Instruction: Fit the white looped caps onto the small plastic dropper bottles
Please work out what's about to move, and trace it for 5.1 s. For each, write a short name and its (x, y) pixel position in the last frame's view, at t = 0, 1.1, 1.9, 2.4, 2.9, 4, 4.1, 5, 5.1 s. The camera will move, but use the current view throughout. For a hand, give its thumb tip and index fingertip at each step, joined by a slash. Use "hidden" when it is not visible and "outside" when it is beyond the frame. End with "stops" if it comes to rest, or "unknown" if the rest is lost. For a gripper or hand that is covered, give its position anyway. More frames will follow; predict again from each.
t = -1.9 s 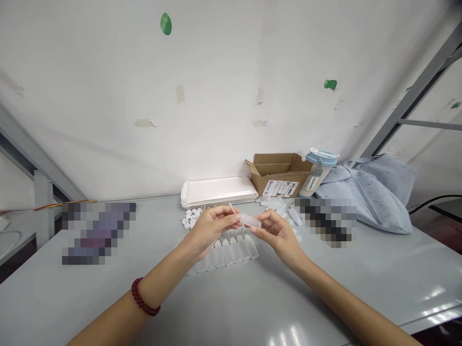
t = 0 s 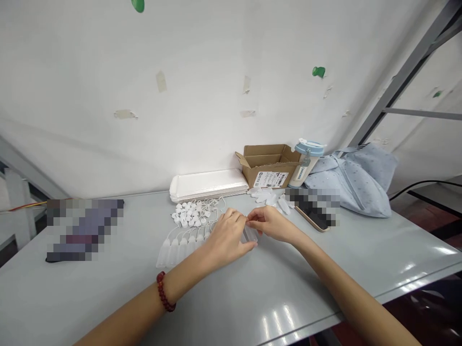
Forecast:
small translucent dropper bottle: hidden hidden (260, 215) (259, 215) (254, 209) (244, 216) stops
white looped cap: hidden hidden hidden (217, 202) (220, 199) (237, 212) (238, 212) (234, 210) (234, 210)
left hand: (256, 243)/(251, 231) (232, 214)/(232, 206) (208, 204)/(215, 204) (217, 202)/(218, 205) (223, 198)/(222, 199) (241, 210)/(242, 213) (243, 213)/(243, 214) (237, 208)/(228, 198) (238, 208)/(231, 200)
right hand: (247, 224)/(248, 227) (253, 222)/(249, 220) (266, 208)/(257, 207) (256, 212)/(255, 213) (257, 217)/(253, 205) (244, 221)/(239, 209) (243, 222)/(239, 211) (241, 223)/(242, 211) (239, 224)/(245, 213)

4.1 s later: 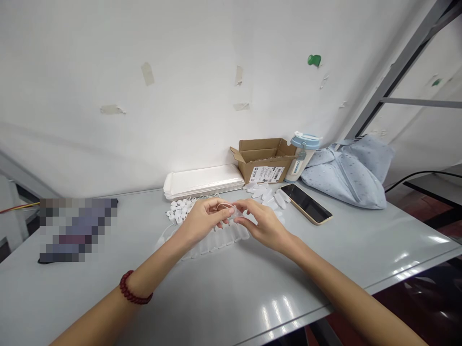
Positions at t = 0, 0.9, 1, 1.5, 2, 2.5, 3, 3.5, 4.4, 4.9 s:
small translucent dropper bottle: (238, 213) (235, 211) (235, 211) (235, 214) (233, 227) (206, 280) (150, 316) (142, 304) (139, 306) (136, 310)
white looped cap: (232, 209) (228, 206) (228, 206) (232, 210) (230, 215) (203, 261) (156, 290) (149, 282) stops
left hand: (236, 210)/(237, 210) (230, 205)/(222, 194) (231, 204)/(224, 196) (237, 211)/(231, 208) (226, 224)/(229, 211) (205, 288)/(206, 271) (142, 332)/(150, 303) (134, 317)/(149, 292) (134, 317)/(147, 288) (197, 203)/(202, 202)
right hand: (236, 218)/(232, 207) (233, 219)/(235, 207) (233, 221)/(238, 209) (233, 222)/(239, 210) (230, 223)/(232, 217) (200, 273)/(205, 265) (199, 299)/(187, 294) (208, 273)/(199, 278) (228, 230)/(224, 234) (255, 195)/(251, 196)

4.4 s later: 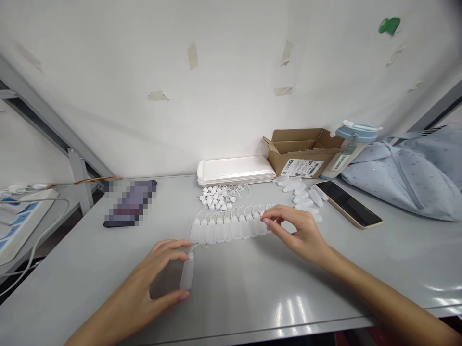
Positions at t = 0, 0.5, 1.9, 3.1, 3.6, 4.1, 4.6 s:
small translucent dropper bottle: hidden hidden (282, 181) (243, 220) (238, 226) (239, 230) (243, 231)
white looped cap: hidden hidden (218, 187) (231, 219) (232, 219) (235, 221) (239, 217)
left hand: (181, 283)/(190, 261) (231, 191)/(234, 191) (225, 189)/(222, 197) (232, 213)/(227, 228) (233, 216)/(234, 216) (236, 220)/(235, 226) (234, 223)/(237, 223)
right hand: (268, 220)/(263, 223) (291, 188)/(286, 189) (283, 182)/(278, 178) (249, 216)/(247, 216) (242, 226)/(243, 224) (242, 233)/(241, 222) (241, 228)/(236, 221)

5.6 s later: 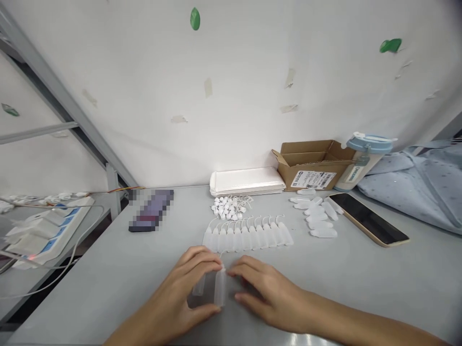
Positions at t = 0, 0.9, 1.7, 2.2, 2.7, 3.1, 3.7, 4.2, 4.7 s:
small translucent dropper bottle: (219, 288) (210, 283) stops
white looped cap: (221, 268) (213, 265) stops
small translucent dropper bottle: hidden hidden hidden hidden hidden hidden (306, 192) (303, 191) (286, 205)
white looped cap: hidden hidden hidden (242, 189) (234, 190) (218, 199) (217, 196) (222, 198) (233, 207)
left hand: (215, 300)/(225, 270) (204, 294)/(216, 268) (232, 210)/(237, 209) (245, 189)/(250, 191) (241, 189)/(244, 190) (221, 199)/(221, 197) (216, 197)/(221, 197) (223, 199)/(228, 199) (236, 204)/(235, 204)
right hand: (241, 298)/(227, 280) (238, 333)/(221, 304) (267, 229)/(264, 233) (290, 202)/(286, 202) (298, 197)/(291, 197) (302, 202)/(295, 199) (317, 193)/(305, 192) (311, 195)/(301, 199) (283, 202)/(282, 204)

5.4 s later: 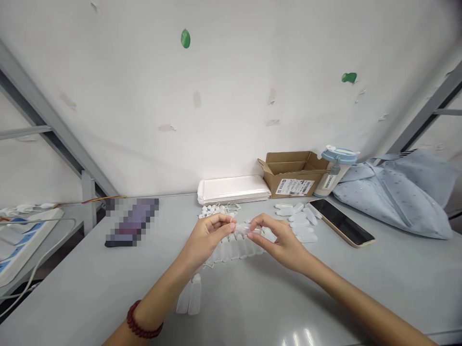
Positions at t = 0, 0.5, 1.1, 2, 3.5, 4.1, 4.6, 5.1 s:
small translucent dropper bottle: (244, 228) (249, 238) (248, 243) (205, 305) (205, 297) stops
white looped cap: (234, 225) (242, 234) (246, 232) (208, 281) stops
white looped cap: hidden hidden hidden hidden hidden hidden (203, 210) (209, 219)
left hand: (236, 223)/(237, 225) (250, 236)/(249, 231) (247, 252)/(250, 230) (201, 317)/(211, 287) (221, 245)/(226, 239) (245, 210)/(248, 214) (207, 208)/(206, 209) (216, 214)/(211, 208)
right hand: (250, 233)/(250, 234) (248, 242)/(247, 231) (248, 236)/(241, 232) (222, 312)/(213, 300) (240, 260)/(238, 261) (284, 204)/(280, 205) (281, 212)/(283, 206) (282, 211)/(283, 208)

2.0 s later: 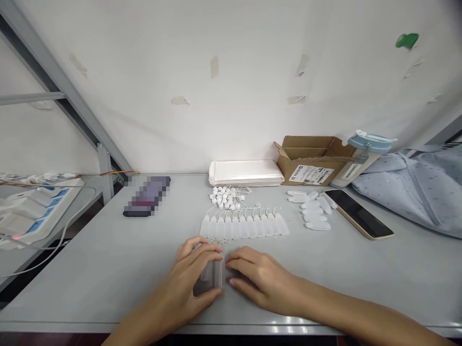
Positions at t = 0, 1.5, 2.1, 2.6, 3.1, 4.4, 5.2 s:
small translucent dropper bottle: hidden hidden hidden (301, 196) (300, 197) (263, 225) (256, 225)
white looped cap: hidden hidden hidden (217, 190) (223, 198) (252, 218) (249, 218)
left hand: (212, 285)/(222, 261) (233, 224)/(238, 219) (258, 194)/(261, 197) (221, 188)/(219, 188) (231, 193)/(225, 188) (255, 219)/(254, 218) (256, 219)/(251, 220)
right hand: (233, 283)/(224, 272) (252, 239)/(248, 241) (298, 191)/(293, 192) (293, 199)/(297, 193) (295, 198)/(295, 196) (259, 227)/(255, 208) (254, 230)/(250, 217)

